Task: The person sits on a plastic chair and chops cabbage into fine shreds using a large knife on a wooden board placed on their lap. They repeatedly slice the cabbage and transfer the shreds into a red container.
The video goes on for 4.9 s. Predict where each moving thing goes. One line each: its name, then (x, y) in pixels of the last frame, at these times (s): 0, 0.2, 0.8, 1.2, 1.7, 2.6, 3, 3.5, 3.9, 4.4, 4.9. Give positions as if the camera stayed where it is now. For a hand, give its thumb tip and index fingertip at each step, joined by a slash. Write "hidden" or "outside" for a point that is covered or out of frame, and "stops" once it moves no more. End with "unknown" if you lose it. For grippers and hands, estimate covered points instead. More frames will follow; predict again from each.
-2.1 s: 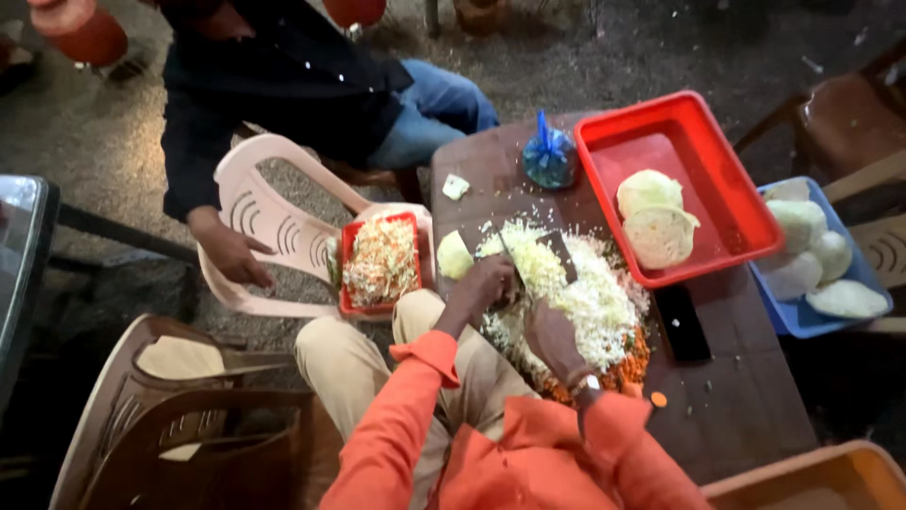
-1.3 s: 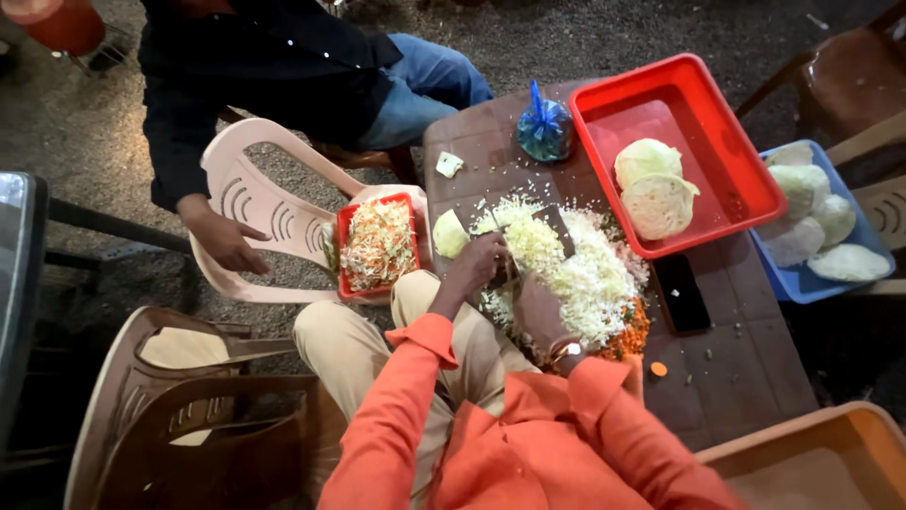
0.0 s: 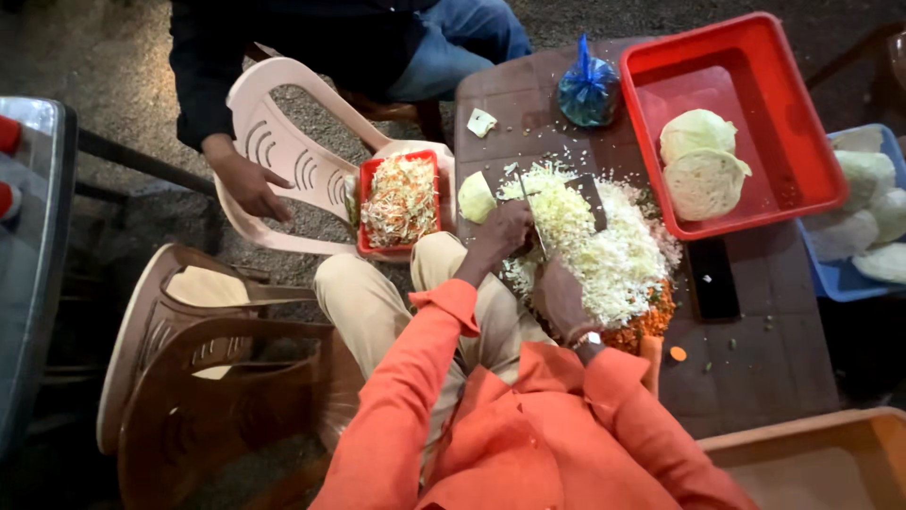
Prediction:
large kitchen knife: (534, 220) (526, 213) (532, 227) (546, 210) (675, 252) (635, 241) (584, 256) (581, 254) (578, 256) (585, 251) (600, 249)
cabbage wedge: (476, 197) (476, 197) (476, 197) (476, 197) (476, 197) (476, 197) (486, 203) (488, 204) (488, 206) (529, 188) (570, 216)
small batch of chopped cabbage: (553, 210) (549, 209) (555, 209) (562, 211) (591, 226) (609, 250) hidden hidden hidden hidden hidden
left hand: (525, 229)/(529, 230) (521, 237)/(530, 235) (521, 230)/(528, 230) (531, 231)/(532, 225) (592, 215)/(586, 188) (609, 268)/(611, 222) (492, 205)/(486, 174) (489, 230)/(494, 190) (498, 225)/(486, 192) (545, 217)/(531, 168) (571, 249)/(568, 178)
right hand: (541, 269)/(554, 268) (540, 259)/(554, 256) (539, 277)/(556, 265) (553, 271)/(566, 265) (643, 313)/(643, 320) (605, 300)/(606, 302) (581, 310)/(591, 306) (581, 313)/(593, 314) (580, 313)/(591, 312) (583, 312)/(598, 307) (590, 307)/(604, 307)

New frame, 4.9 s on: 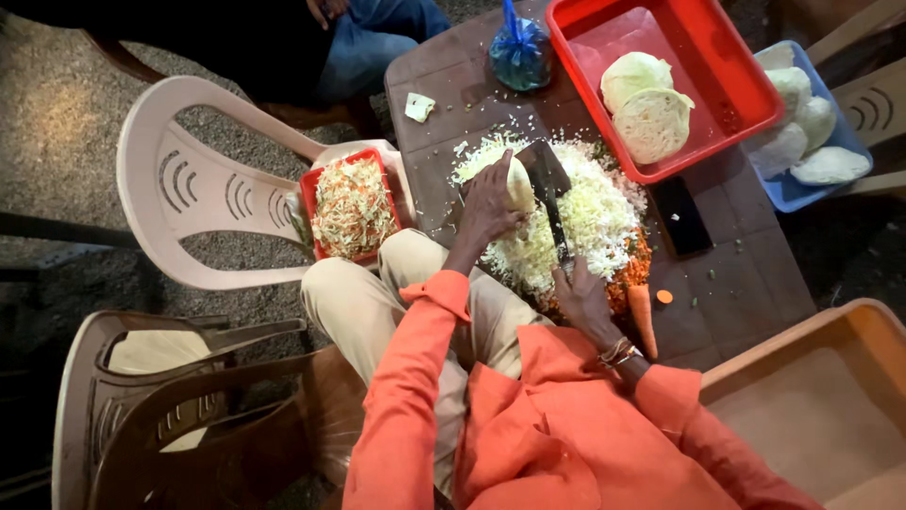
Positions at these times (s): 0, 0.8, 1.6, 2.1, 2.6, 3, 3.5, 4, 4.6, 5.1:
large kitchen knife: (553, 213) (525, 186) (521, 179) (518, 185) (521, 182) (515, 185) (521, 179) (514, 188) (518, 189) (514, 195)
left hand: (526, 218)/(507, 148) (508, 187)/(509, 184) (507, 188)/(509, 185) (508, 185)/(509, 182) (507, 187)/(509, 183) (506, 187)/(507, 185) stops
right hand: (556, 271)/(569, 268) (540, 237)/(554, 235) (536, 232)/(553, 227) (528, 227)/(542, 221) (536, 235)/(553, 232) (524, 232)/(536, 223) (539, 237)/(555, 234) (531, 248)/(546, 243) (535, 239)/(552, 236) (524, 230)/(537, 218)

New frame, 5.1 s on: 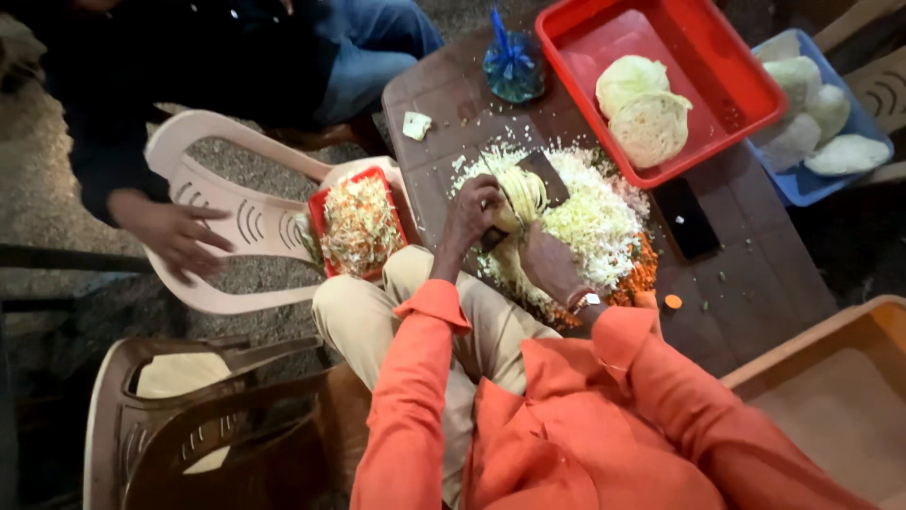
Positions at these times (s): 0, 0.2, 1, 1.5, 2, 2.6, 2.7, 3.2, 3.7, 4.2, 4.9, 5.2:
large kitchen knife: (510, 204) (505, 196) (505, 201) (498, 192) (494, 197) (492, 195) (497, 197) (496, 197) (493, 200) (542, 198) (586, 184) (580, 187)
cabbage wedge: (518, 198) (515, 201) (515, 201) (513, 197) (515, 197) (514, 194) (516, 192) (517, 187) (516, 188) (521, 190) (531, 199) (524, 181)
left hand: (496, 201)/(498, 198) (492, 204)/(495, 202) (493, 205)/(494, 201) (487, 204)/(490, 202) (486, 203)/(487, 203) (482, 204)/(486, 203) (482, 203)/(485, 202) (481, 204)/(483, 202) (484, 201)/(484, 199) (494, 216)/(506, 170) (504, 203)/(546, 179) (511, 204)/(523, 157)
right hand: (522, 238)/(535, 225) (528, 244)/(543, 239) (527, 249)/(541, 241) (523, 239)/(538, 232) (517, 236)/(531, 232) (520, 242)/(531, 235) (520, 247)/(532, 238) (514, 249)/(527, 242) (511, 248)/(525, 244) (555, 264)/(570, 262) (584, 253)/(592, 254) (579, 251)/(587, 256)

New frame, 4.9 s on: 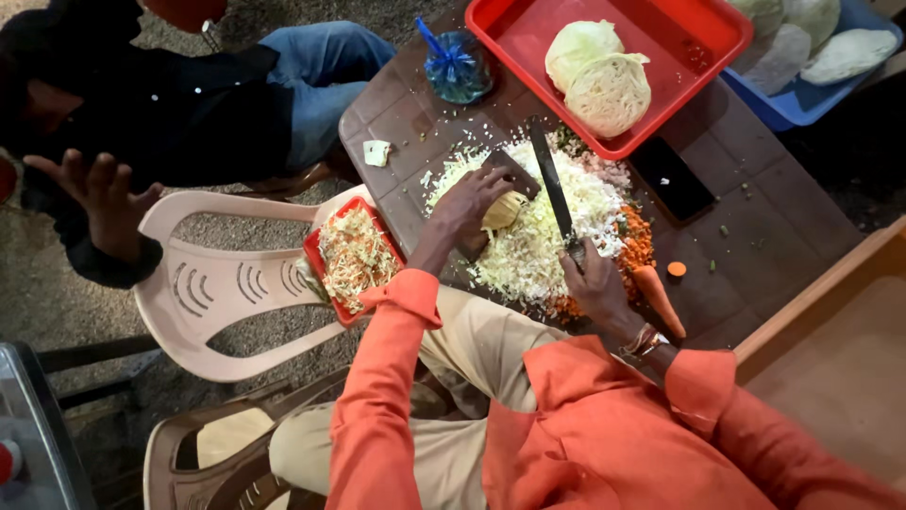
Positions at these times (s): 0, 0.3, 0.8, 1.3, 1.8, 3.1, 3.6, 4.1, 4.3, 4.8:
large kitchen knife: (552, 184) (546, 189) (513, 193) (505, 182) (502, 189) (488, 185) (484, 185) (485, 191) (491, 189) (494, 182)
cabbage wedge: (501, 208) (490, 192) (486, 188) (488, 192) (489, 194) (482, 188) (479, 190) (479, 195) (486, 192) (475, 192)
left hand: (476, 218)/(512, 185) (482, 218)/(483, 168) (489, 221)/(469, 179) (487, 221)/(468, 183) (486, 219)/(467, 187) (480, 217)/(461, 181) (486, 218)/(458, 180) (474, 216)/(458, 181) (494, 216)/(464, 181) (474, 209)/(456, 165)
right hand: (563, 257)/(573, 254) (556, 257)/(567, 258) (531, 237)/(544, 231) (525, 223)/(538, 212) (524, 225)/(537, 221) (512, 234)/(524, 216) (504, 229)/(525, 219) (506, 235)/(522, 225) (515, 239)/(528, 227) (520, 238)/(536, 227)

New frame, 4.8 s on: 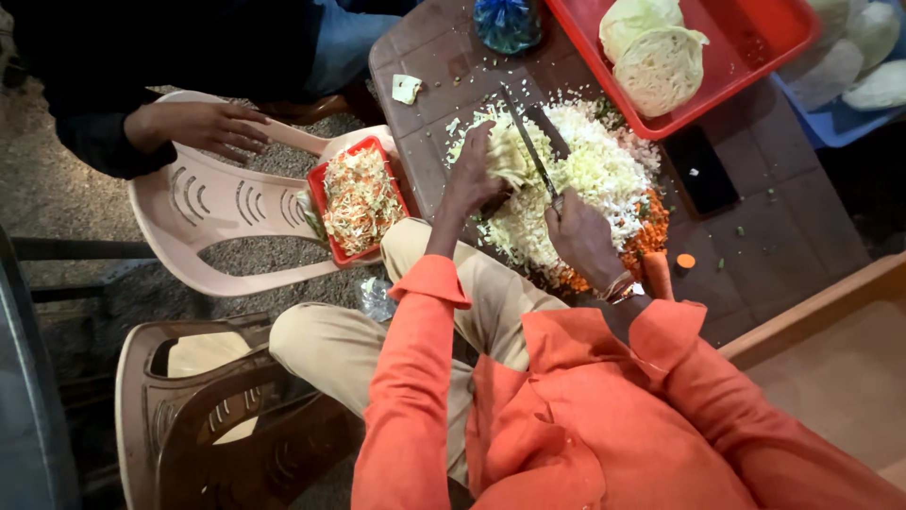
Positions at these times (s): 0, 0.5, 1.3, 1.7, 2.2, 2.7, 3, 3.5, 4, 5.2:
large kitchen knife: (531, 147) (526, 147) (525, 152) (519, 155) (519, 151) (512, 151) (506, 154) (500, 155) (509, 144) (509, 156)
left hand: (504, 174)/(494, 123) (496, 179)/(499, 127) (497, 177)/(502, 152) (498, 172)/(501, 155) (501, 170)/(503, 151) (495, 176)/(502, 154) (485, 171)/(497, 159) (485, 175)/(494, 156) (504, 192)/(484, 131) (490, 169)/(497, 162)
right hand: (548, 210)/(565, 201) (544, 211)/(561, 206) (544, 212)/(562, 211) (540, 206)/(549, 207) (542, 209)/(558, 199) (539, 213)/(555, 203) (524, 197)/(540, 190) (514, 199)/(536, 186) (523, 204)/(542, 188) (529, 199)/(545, 193)

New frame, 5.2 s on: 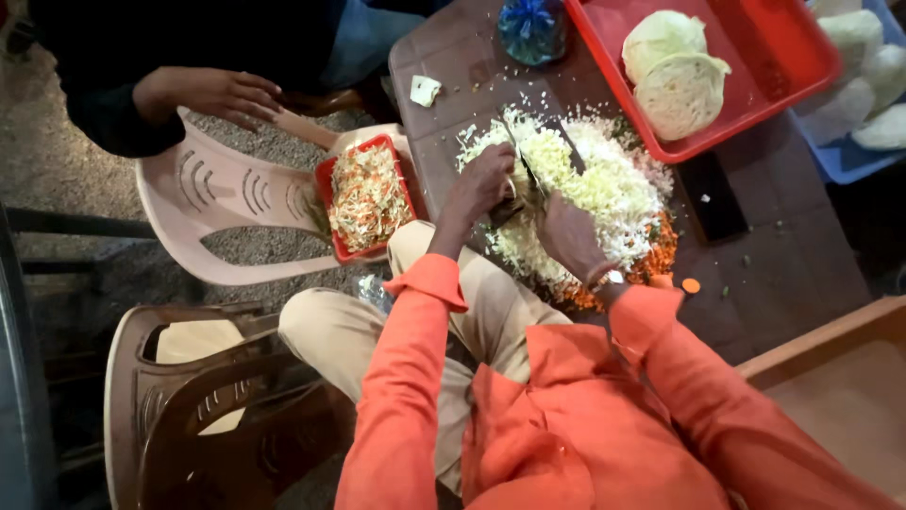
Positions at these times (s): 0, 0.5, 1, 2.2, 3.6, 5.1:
large kitchen knife: (525, 164) (516, 161) (514, 158) (526, 164) (515, 172) (510, 175)
left hand: (506, 175)/(513, 169) (503, 177)/(509, 168) (502, 177)/(509, 168) (495, 183)/(499, 142) (504, 185)/(508, 187) (498, 192)/(506, 193)

